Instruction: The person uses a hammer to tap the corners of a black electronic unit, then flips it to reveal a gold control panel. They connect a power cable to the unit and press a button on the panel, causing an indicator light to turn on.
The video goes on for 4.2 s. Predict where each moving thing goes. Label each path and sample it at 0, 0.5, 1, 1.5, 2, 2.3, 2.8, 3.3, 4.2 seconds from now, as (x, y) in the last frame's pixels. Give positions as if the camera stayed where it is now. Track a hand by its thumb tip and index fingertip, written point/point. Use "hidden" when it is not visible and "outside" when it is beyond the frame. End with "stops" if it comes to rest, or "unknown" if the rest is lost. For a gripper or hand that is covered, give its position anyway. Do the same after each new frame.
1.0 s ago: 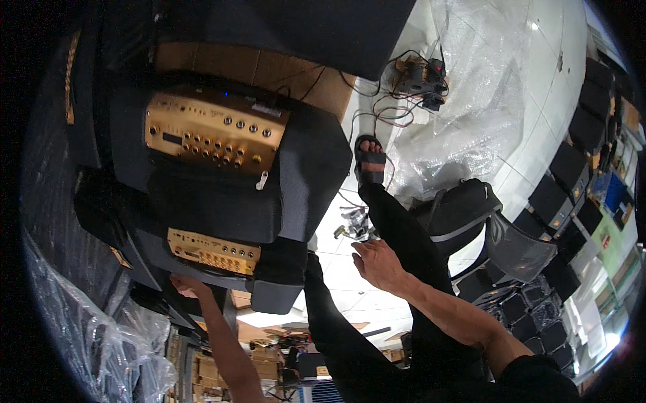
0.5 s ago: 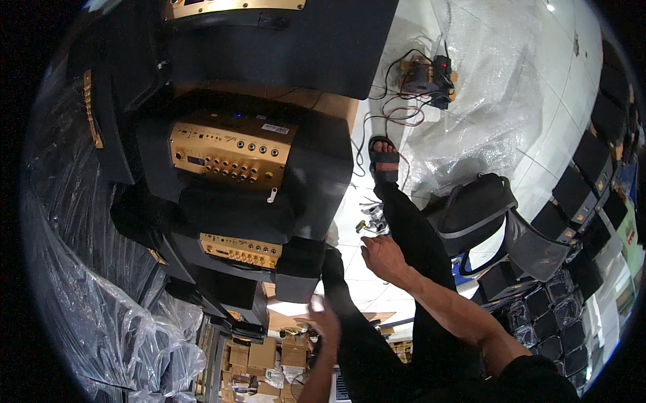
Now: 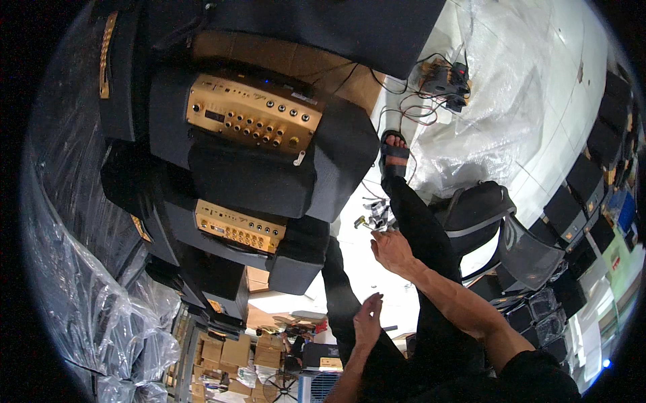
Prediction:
left hand: (377, 303)/(378, 296) (357, 316)/(332, 312) stops

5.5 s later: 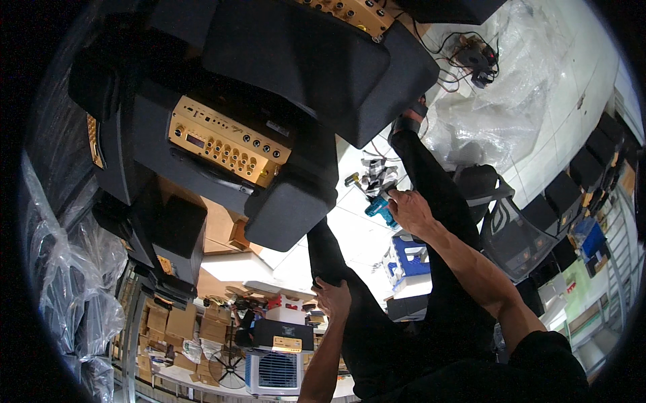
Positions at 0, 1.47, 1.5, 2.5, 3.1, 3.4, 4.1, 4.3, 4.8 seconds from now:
right hand: (393, 203)/(394, 198) (391, 206)/(394, 201) (391, 206)/(394, 201) (390, 201)/(393, 197) (391, 199)/(394, 198) (392, 199)/(395, 198) (393, 198)/(396, 195) (396, 198)/(398, 196) (405, 191)/(407, 188)

